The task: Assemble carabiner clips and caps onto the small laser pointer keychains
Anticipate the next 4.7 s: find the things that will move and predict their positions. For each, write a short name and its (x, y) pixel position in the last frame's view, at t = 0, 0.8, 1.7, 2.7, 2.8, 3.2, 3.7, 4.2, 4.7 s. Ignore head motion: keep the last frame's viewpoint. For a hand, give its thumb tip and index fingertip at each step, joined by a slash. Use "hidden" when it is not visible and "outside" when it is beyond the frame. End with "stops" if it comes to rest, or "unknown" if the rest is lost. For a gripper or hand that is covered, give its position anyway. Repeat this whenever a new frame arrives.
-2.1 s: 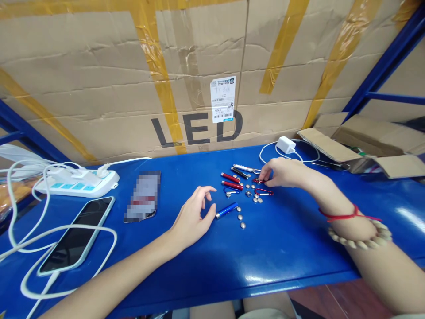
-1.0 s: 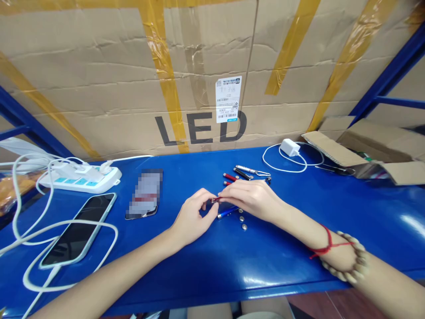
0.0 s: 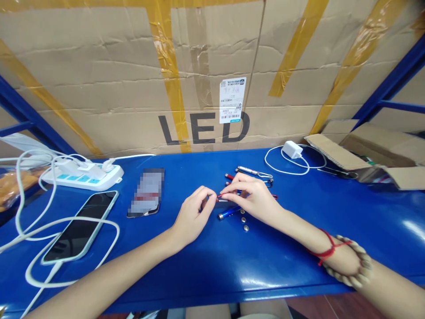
red carabiner clip: (222, 197) (217, 194) (216, 199) (216, 194) (216, 195) (218, 197) (218, 196) (218, 188) hidden
small metal end cap: hidden (208, 200) (206, 201) hidden hidden hidden (216, 199) (225, 215) (217, 202)
left hand: (215, 195)/(217, 204) (219, 199)/(219, 204) (214, 198)/(215, 203) (212, 194)/(214, 207) (212, 194)/(213, 208) (214, 196)/(215, 211) (219, 200)/(217, 212) (231, 218)/(227, 221) (220, 205)/(225, 197)
right hand: (222, 195)/(220, 194) (224, 194)/(219, 193) (221, 202)/(217, 200) (224, 200)/(216, 189) (224, 201)/(216, 190) (222, 206)/(219, 203) (223, 201)/(218, 197) (226, 192)/(218, 184) (236, 180)/(231, 178)

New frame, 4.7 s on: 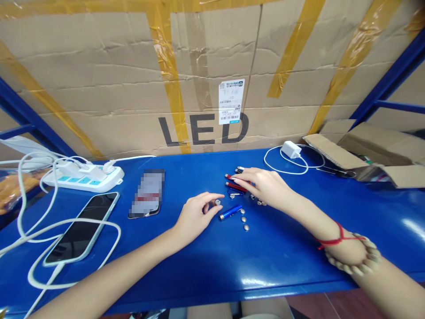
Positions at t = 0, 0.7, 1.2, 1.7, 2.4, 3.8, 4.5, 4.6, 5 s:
small metal end cap: (218, 202) (223, 211) hidden hidden hidden hidden hidden hidden hidden
silver laser pointer: (243, 168) (243, 168) (243, 168) (249, 170) (231, 181) (210, 201) (215, 199) stops
silver carabiner clip: (264, 175) (264, 175) (264, 175) (266, 175) (239, 178) (221, 194) (224, 193) (226, 197) (222, 200)
blue laser pointer: (230, 212) (236, 208) stops
left hand: (221, 205)/(225, 197) (219, 215)/(226, 216) (220, 212)/(229, 214) (220, 211)/(229, 214) (226, 208)/(221, 183) (220, 197)/(212, 211) (215, 193)/(214, 206) (215, 193)/(212, 208) (217, 197)/(210, 212)
right hand: (236, 180)/(231, 178) (252, 185)/(253, 184) (268, 173)/(263, 170) (264, 175)/(264, 177) (237, 174)/(225, 177) (224, 200)/(216, 197) (225, 195)/(216, 189) (223, 201)/(214, 191) (222, 206)/(220, 204)

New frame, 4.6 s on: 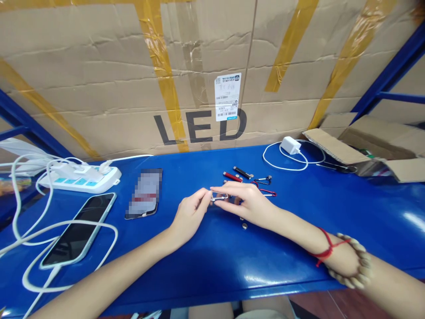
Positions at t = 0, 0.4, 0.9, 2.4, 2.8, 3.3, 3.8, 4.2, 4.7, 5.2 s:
silver laser pointer: (210, 201) (211, 199) (212, 197) (218, 200) (219, 198) (214, 203) (217, 199) (221, 202) hidden hidden
silver carabiner clip: (220, 197) (216, 200) (220, 186) hidden hidden hidden hidden hidden hidden hidden
left hand: (211, 192)/(209, 207) (214, 196)/(206, 211) (215, 198)/(213, 207) (216, 201)/(219, 209) (217, 198)/(216, 211) (221, 201)/(225, 200) (216, 201)/(222, 194) (220, 205)/(228, 200) (264, 272)/(264, 208) (274, 216)/(256, 169)
right hand: (219, 200)/(210, 190) (219, 205)/(217, 203) (225, 191)/(219, 187) (218, 191)/(216, 193) (220, 190)/(219, 190) (233, 172)/(231, 173) (253, 164)/(253, 166) (250, 176)/(249, 174) (257, 167)/(263, 168) (246, 174)/(246, 175)

